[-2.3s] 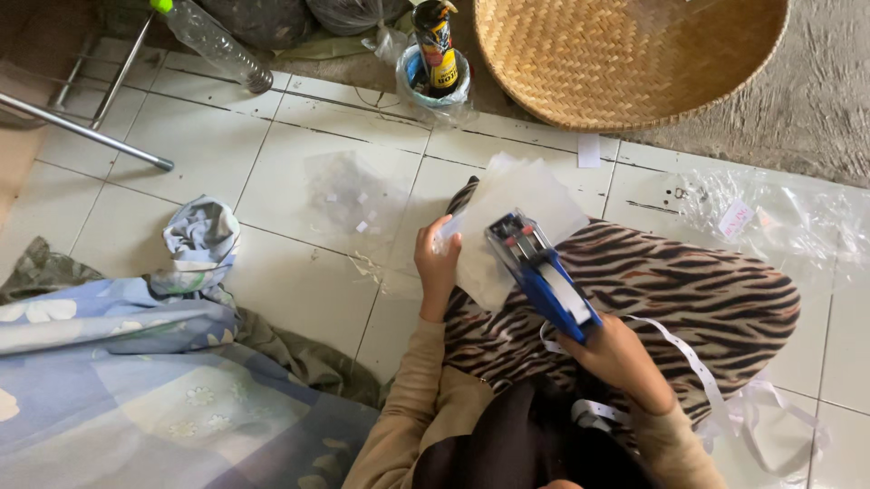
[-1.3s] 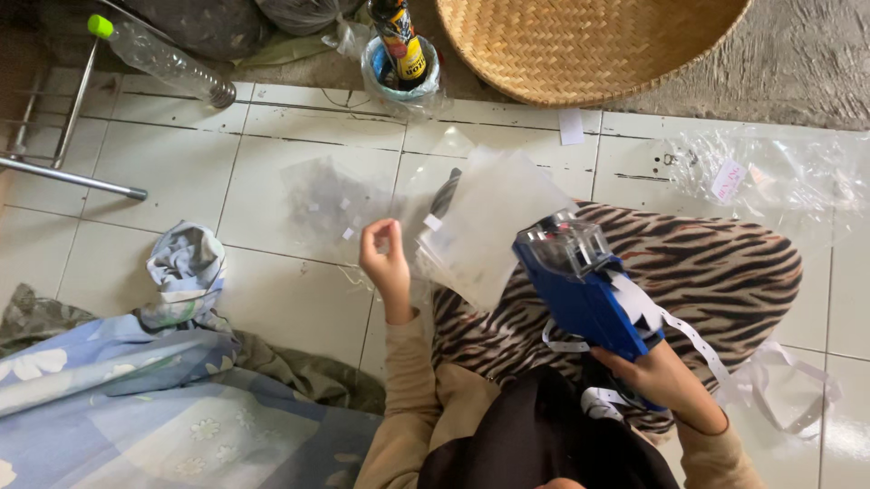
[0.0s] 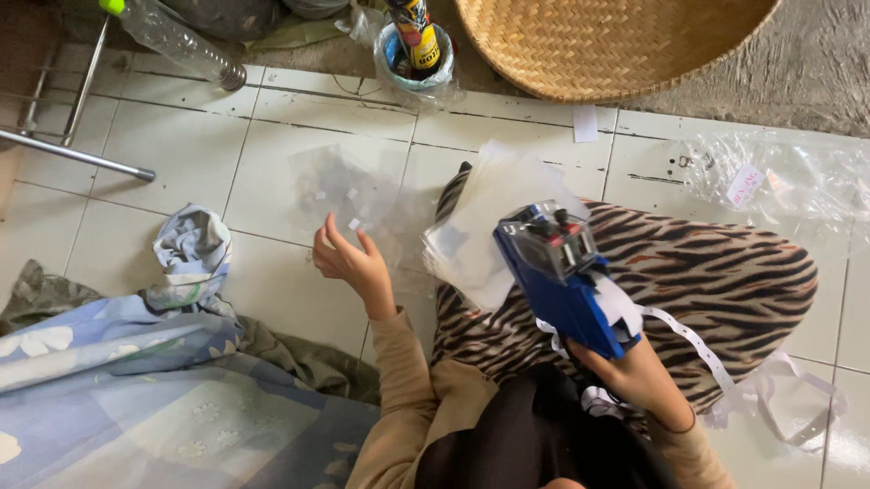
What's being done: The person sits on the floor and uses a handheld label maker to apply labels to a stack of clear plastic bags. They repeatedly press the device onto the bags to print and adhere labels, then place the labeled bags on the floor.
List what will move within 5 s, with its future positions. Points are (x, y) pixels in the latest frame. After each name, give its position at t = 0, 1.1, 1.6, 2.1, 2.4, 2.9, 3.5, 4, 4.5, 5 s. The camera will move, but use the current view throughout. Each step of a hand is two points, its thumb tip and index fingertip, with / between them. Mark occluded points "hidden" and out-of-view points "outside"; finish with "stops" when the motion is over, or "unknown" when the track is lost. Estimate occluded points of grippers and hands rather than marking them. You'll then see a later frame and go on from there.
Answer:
blue label gun: (567, 280) (538, 275) (567, 308) (518, 278) (560, 309) (540, 289) (573, 308) (523, 288) (572, 307) (520, 299)
clear plastic bag: hidden hidden hidden hidden hidden hidden hidden (499, 239) (413, 230) hidden
left hand: (365, 229)/(339, 217) (430, 237)/(414, 221) (394, 225)/(388, 226) (451, 242)/(439, 228) (441, 234)/(436, 231) (419, 242)/(395, 223) (404, 231)/(399, 231) (437, 240)/(429, 234) (371, 232)/(359, 228) (442, 239)/(439, 240)
right hand: (575, 349)/(579, 319) (553, 343)/(559, 329) (581, 373)/(586, 360) (549, 345)/(557, 324) (572, 372)/(577, 356) (556, 357)/(557, 343) (579, 376)/(577, 360) (547, 356)/(553, 335) (580, 374)/(581, 361) (550, 362)/(559, 341)

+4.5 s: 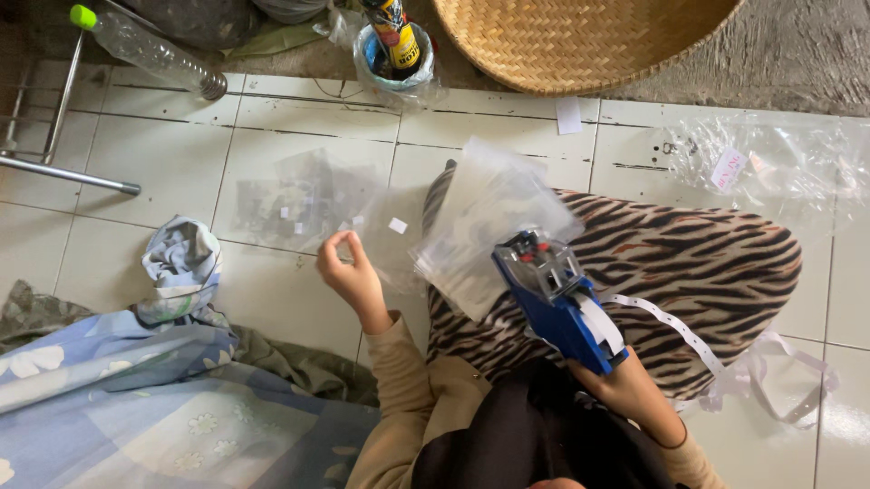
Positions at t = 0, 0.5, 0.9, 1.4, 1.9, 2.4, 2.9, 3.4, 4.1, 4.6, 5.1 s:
blue label gun: (559, 299) (506, 293) (560, 299) (533, 294) (519, 307) (536, 294) (546, 308) (530, 306) (555, 304) (513, 301) (559, 306)
clear plastic bag: hidden (488, 242) (469, 251) (377, 240) hidden hidden hidden hidden hidden hidden hidden
clear plastic bag: hidden hidden hidden hidden hidden hidden hidden hidden hidden (493, 243) (374, 228)
left hand: (355, 235)/(342, 232) (426, 238)/(423, 239) (414, 237)/(408, 236) (337, 238)/(318, 239) (413, 234)/(406, 237) (444, 254)/(424, 238) (412, 235)/(405, 238) (447, 252)/(434, 243) (388, 240)/(365, 226) (439, 245)/(433, 241) (371, 229)/(347, 220)
right hand: (569, 365)/(569, 351) (539, 355)/(547, 333) (571, 366)/(570, 349) (551, 361)/(549, 344) (552, 365)/(555, 338) (553, 359)/(556, 346) (570, 368)/(576, 352) (553, 369)/(554, 347) (566, 368)/(567, 354) (548, 359)/(551, 332) (572, 371)/(573, 351)

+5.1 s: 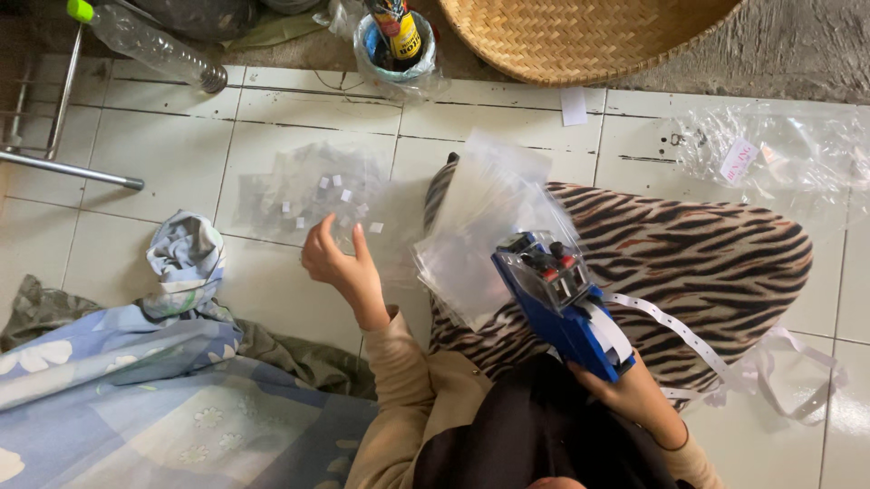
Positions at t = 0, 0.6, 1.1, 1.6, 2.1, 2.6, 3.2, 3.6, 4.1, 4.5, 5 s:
blue label gun: (561, 303) (541, 307) (521, 302) (558, 305) (552, 297) (515, 299) (529, 296) (540, 307) (533, 302) (542, 311) (525, 307)
clear plastic bag: hidden hidden (491, 245) (461, 257) (377, 232) hidden hidden hidden hidden hidden hidden
left hand: (371, 225)/(347, 216) (414, 228)/(409, 226) (441, 252)/(431, 241) (420, 230)/(415, 230) (344, 230)/(323, 229) (429, 233)/(424, 232) (417, 259)/(398, 241) (422, 243)/(417, 241) (430, 253)/(414, 238) (404, 238)/(399, 238) (452, 260)/(442, 256)
right hand: (574, 369)/(575, 349) (564, 365)/(568, 346) (550, 363)/(554, 340) (577, 370)/(578, 353) (567, 363)/(565, 345) (550, 354)/(556, 328) (554, 355)/(556, 342) (575, 361)/(574, 340) (560, 362)/(563, 348) (570, 369)/(569, 348) (556, 362)/(560, 346)

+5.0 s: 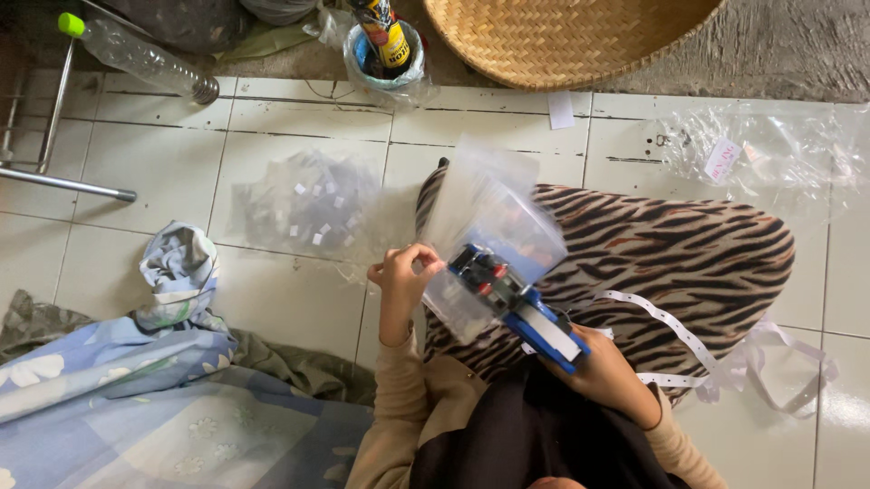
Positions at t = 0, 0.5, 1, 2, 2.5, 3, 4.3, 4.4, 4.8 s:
blue label gun: (517, 306) (541, 298) (519, 317) (547, 311) (511, 315) (536, 308) (517, 321) (532, 318) (550, 305)
clear plastic bag: (487, 255) (371, 233) hidden hidden hidden hidden hidden hidden hidden
clear plastic bag: hidden hidden (479, 262) (395, 247) hidden hidden hidden hidden hidden
clear plastic bag: hidden hidden hidden hidden hidden hidden (475, 268) (470, 266) (363, 237)
left hand: (443, 261)/(433, 257) (364, 237)/(343, 232) (432, 253)/(421, 256) (370, 243)/(349, 240) (437, 258)/(430, 258) (404, 248)/(382, 230) (425, 254)/(418, 256) (420, 252)/(412, 253) (344, 238)/(327, 233)
right hand: (548, 359)/(551, 343) (562, 363)/(562, 349) (560, 366)/(557, 335) (574, 371)/(575, 353) (557, 365)/(553, 334) (562, 365)/(564, 356) (562, 370)/(561, 350) (567, 373)/(568, 359) (566, 366)/(563, 347)

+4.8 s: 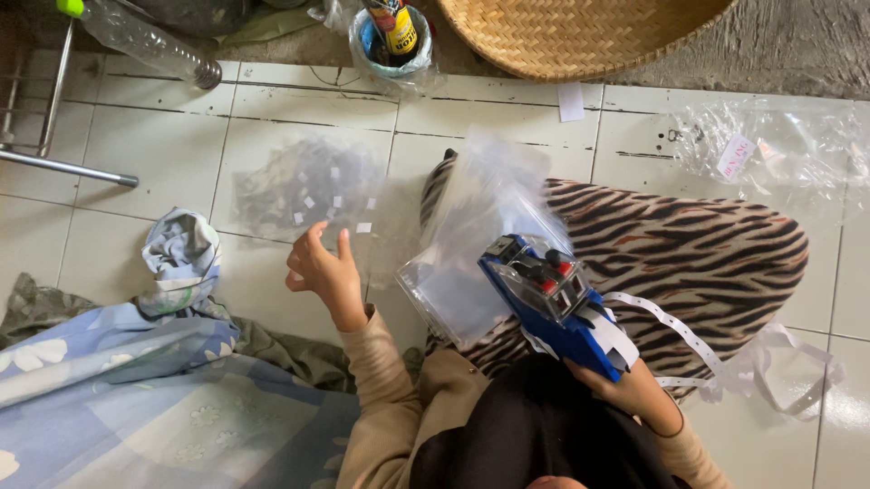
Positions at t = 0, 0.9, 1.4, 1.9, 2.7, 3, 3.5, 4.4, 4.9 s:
blue label gun: (556, 304) (588, 296) (650, 273) (682, 271) (615, 257) (591, 242) (543, 204) (534, 206) (508, 219)
stack of clear plastic bags: (483, 238) (483, 238) (495, 241) (547, 298) (487, 209) (475, 223) (463, 230) (463, 207) (463, 207)
white label backing strip: (707, 353) (710, 360) (714, 364) (723, 365) (716, 364) (714, 358) (694, 357) (690, 356) (597, 342)
left hand: (348, 232)/(331, 226) (348, 226)/(341, 228) (449, 182)/(439, 168) (512, 308)/(502, 257) (450, 220)/(440, 194) (448, 224)/(431, 197) (421, 206)/(392, 178) (430, 228)/(410, 203) (417, 220)/(410, 208)
right hand: (571, 367)/(568, 347) (601, 361)/(600, 342) (621, 334)/(617, 318) (636, 330)/(637, 309) (603, 324)/(595, 311) (589, 304)/(589, 286) (543, 264)/(545, 246) (534, 267)/(535, 253) (536, 276)/(540, 257)

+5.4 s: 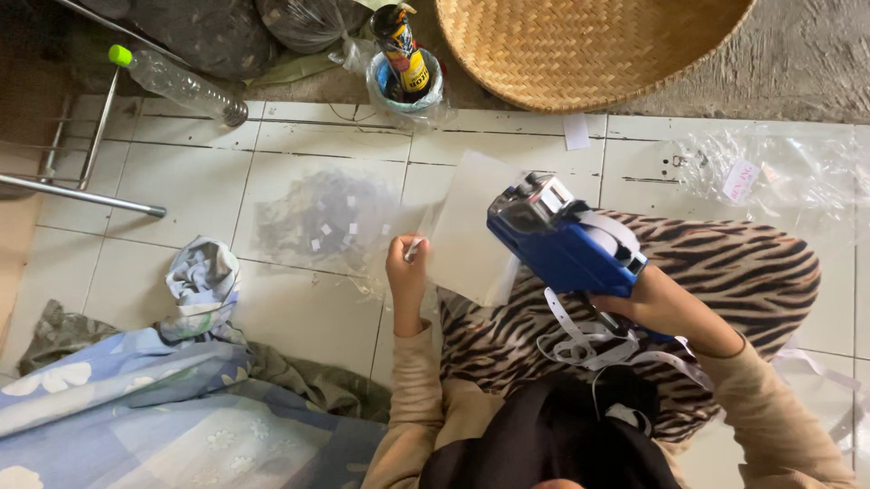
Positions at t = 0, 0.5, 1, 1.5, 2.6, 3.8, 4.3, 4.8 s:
blue label gun: (564, 242) (502, 238) (565, 227) (515, 259) (562, 246) (532, 255) (496, 258) (548, 249)
clear plastic bag: (459, 234) (466, 229) (383, 228) hidden hidden hidden hidden hidden
clear plastic bag: hidden hidden hidden hidden hidden hidden (471, 235) (385, 226)
left hand: (424, 240)/(420, 243) (426, 235)/(422, 237) (372, 244)/(352, 235) (431, 239)/(427, 239) (413, 234)/(408, 233) (398, 239)/(392, 240) (434, 250)/(428, 244) (376, 241)/(357, 236)
right hand: (595, 300)/(592, 277) (553, 289)/(567, 276) (593, 290)/(592, 261) (564, 304)/(572, 284) (586, 303)/(588, 279) (574, 305)/(584, 287) (546, 304)/(553, 281) (585, 310)/(593, 293)

